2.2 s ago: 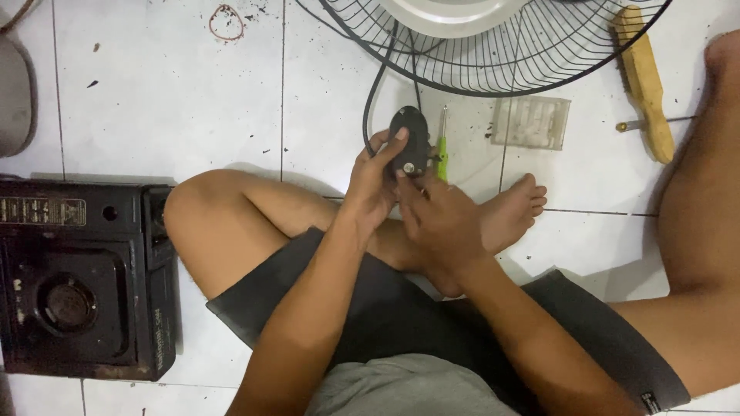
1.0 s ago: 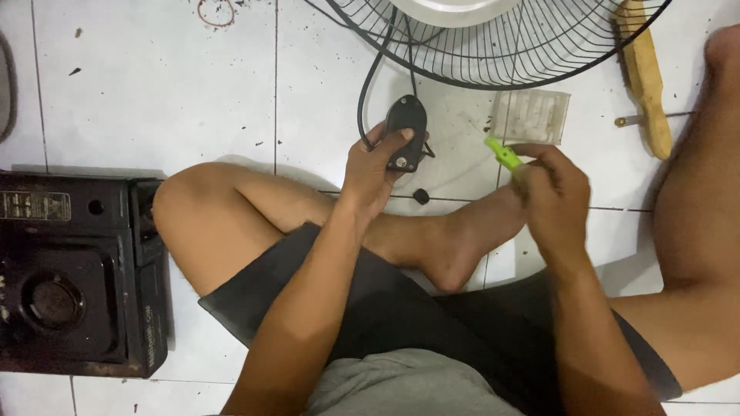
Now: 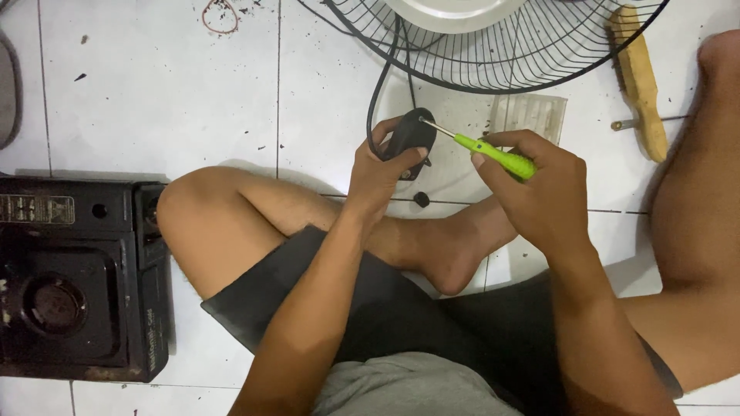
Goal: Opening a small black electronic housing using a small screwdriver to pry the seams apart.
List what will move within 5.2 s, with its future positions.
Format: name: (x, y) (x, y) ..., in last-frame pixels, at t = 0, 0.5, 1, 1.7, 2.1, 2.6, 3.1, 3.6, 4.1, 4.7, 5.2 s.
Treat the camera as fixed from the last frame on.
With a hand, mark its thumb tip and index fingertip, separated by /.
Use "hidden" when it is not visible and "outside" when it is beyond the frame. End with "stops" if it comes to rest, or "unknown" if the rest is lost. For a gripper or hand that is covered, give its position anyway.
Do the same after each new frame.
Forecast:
green-handled screwdriver: (481, 148) (479, 151) (473, 154) (472, 158) (471, 162) (471, 158) (473, 160) (473, 160) (475, 160) (471, 167) (471, 165)
left hand: (425, 153)/(411, 122) (428, 155)/(415, 119) (429, 153)/(413, 118) (431, 154)/(416, 121) (432, 157)/(420, 122) (431, 157)/(419, 122) (432, 159)/(422, 117) stops
right hand: (482, 154)/(491, 139) (479, 160)/(488, 139) (470, 157)/(486, 144) (465, 169)/(489, 155) (469, 167)/(475, 146) (471, 165)/(475, 148) (473, 163)/(466, 147) (471, 162)/(473, 153) (482, 152)/(478, 156) (473, 159)/(461, 152) (470, 160)/(464, 153)

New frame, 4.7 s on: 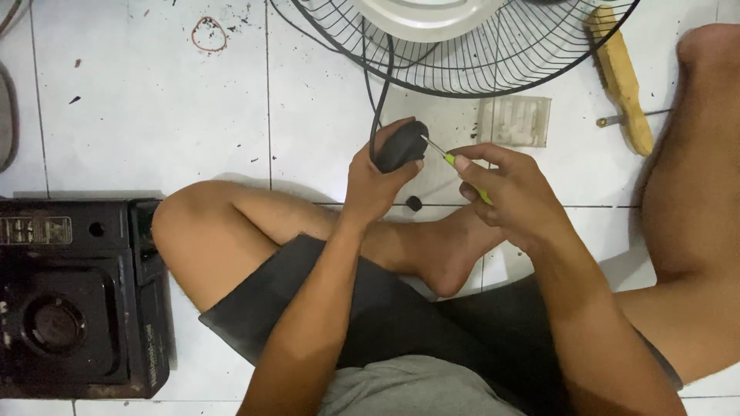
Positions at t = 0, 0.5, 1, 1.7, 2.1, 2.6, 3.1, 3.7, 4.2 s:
left hand: (421, 163)/(411, 121) (423, 162)/(412, 120) (421, 165)/(412, 120) (418, 160)/(408, 118) (417, 162)/(408, 119) (415, 159)/(406, 117) (418, 159)/(409, 117) (421, 162)/(411, 117) (398, 132)/(390, 115)
right hand: (461, 160)/(450, 154) (459, 162)/(454, 155) (458, 159)/(447, 145) (444, 180)/(448, 137) (450, 157)/(440, 156) (450, 158)/(442, 148) (457, 175)/(446, 149) (454, 167)/(441, 149) (466, 182)/(461, 156)

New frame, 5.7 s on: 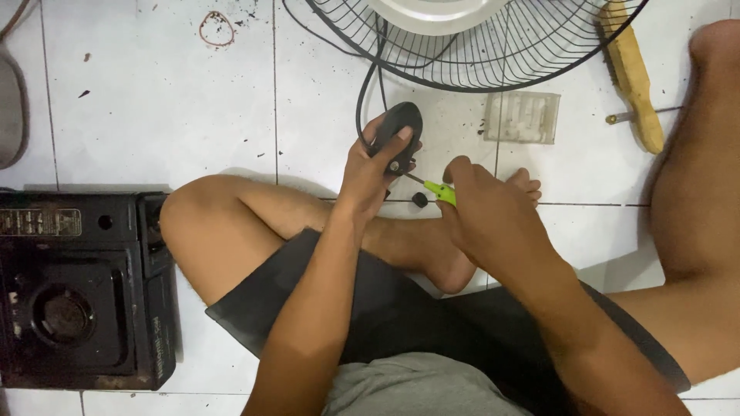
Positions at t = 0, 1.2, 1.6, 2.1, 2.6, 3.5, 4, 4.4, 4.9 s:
left hand: (410, 131)/(400, 113) (416, 133)/(405, 118) (415, 135)/(405, 120) (419, 140)/(409, 124) stops
right hand: (448, 201)/(449, 178) (441, 196)/(449, 182) (444, 201)/(454, 182) (442, 197)/(448, 178) (439, 204)/(445, 190) (441, 197)/(443, 183) (452, 212)/(436, 187) (441, 207)/(448, 180) (439, 185)/(451, 199)

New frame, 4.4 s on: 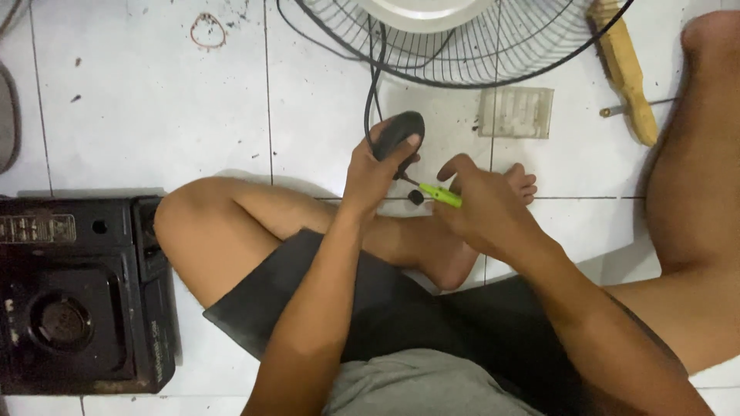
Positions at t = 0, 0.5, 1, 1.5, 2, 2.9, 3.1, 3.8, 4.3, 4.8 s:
black oval switch housing with cord: (399, 142) (402, 142) (400, 142) (402, 138) (406, 137) (415, 139) (411, 137) stops
green-handled screwdriver: (437, 194) (438, 191) (440, 189) (446, 188) (448, 184) (443, 185) (440, 187) (443, 184) (439, 185) (435, 185)
left hand: (420, 137)/(406, 120) (421, 138)/(409, 122) (421, 134)/(406, 118) (406, 125)/(405, 115) (397, 123)/(406, 113) (403, 130)/(408, 115) stops
right hand: (439, 204)/(447, 177) (437, 182)/(449, 196) (429, 182)/(447, 186) (445, 185)/(459, 184) (445, 188)/(456, 181) (429, 188)/(447, 177) (431, 191)/(448, 181) (435, 190)/(451, 182) (435, 191)/(445, 175) (432, 191)/(442, 176)

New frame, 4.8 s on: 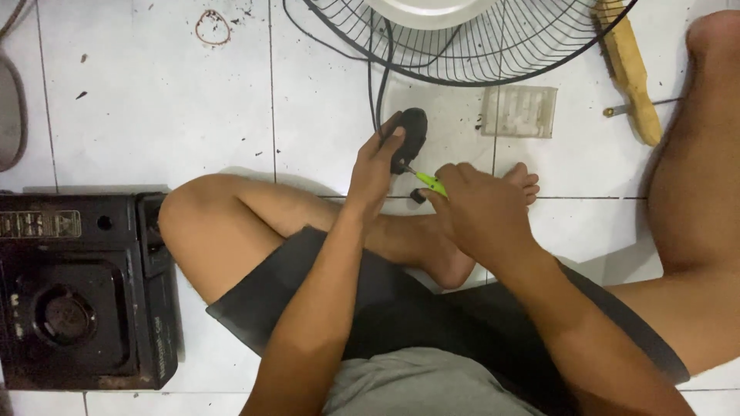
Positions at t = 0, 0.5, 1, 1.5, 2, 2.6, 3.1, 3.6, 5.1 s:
green-handled screwdriver: (435, 184) (433, 185) (430, 186) (431, 181) (430, 184) (440, 194) (435, 189) (434, 183) (468, 159)
left hand: (401, 128)/(400, 112) (404, 130)/(404, 113) (402, 128)/(401, 113) (402, 128)/(400, 114) (404, 131)/(402, 114) (403, 129)/(404, 112) (397, 125)/(399, 109) (388, 129)/(393, 111) (430, 150)/(409, 109)
right hand: (432, 191)/(442, 175) (435, 203)/(421, 167) (427, 187)/(424, 170) (428, 187)/(432, 174) (441, 201)/(418, 173) (428, 183)/(420, 177) (425, 186)/(422, 178) (433, 170)/(431, 175) (464, 156)/(465, 146)

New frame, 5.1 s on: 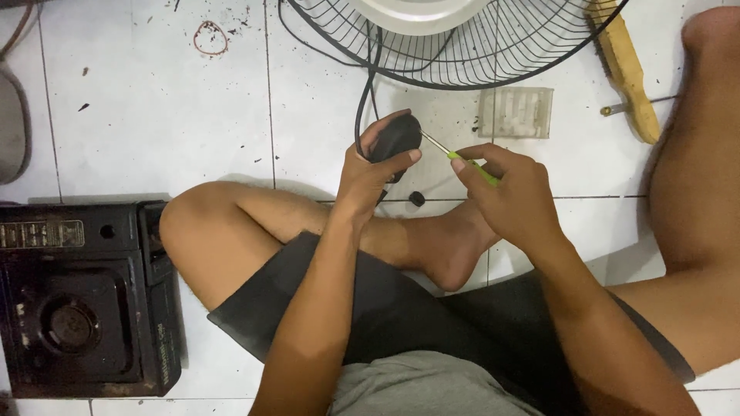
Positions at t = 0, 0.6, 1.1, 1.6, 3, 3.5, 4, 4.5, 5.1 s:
black oval switch housing with cord: (395, 142) (395, 142) (392, 143) (393, 143) (390, 157) (386, 158) (390, 159) (397, 156) (395, 154)
green-handled screwdriver: (464, 162) (459, 162) (455, 166) (453, 161) (454, 170) (448, 168) (438, 171) (445, 168) (442, 166)
left hand: (426, 153)/(404, 112) (424, 158)/(405, 117) (426, 154)/(402, 121) (423, 151)/(401, 121) (411, 173)/(398, 140) (407, 176)/(393, 147) (420, 165)/(398, 139) (424, 164)/(404, 137) (421, 160)/(402, 133)
right hand: (460, 158)/(461, 148) (457, 168)/(472, 166) (451, 166)/(468, 171) (454, 159)/(471, 170) (454, 184)/(459, 163) (451, 182)/(455, 162) (453, 190)/(437, 168) (468, 203)/(448, 165) (452, 191)/(442, 168)

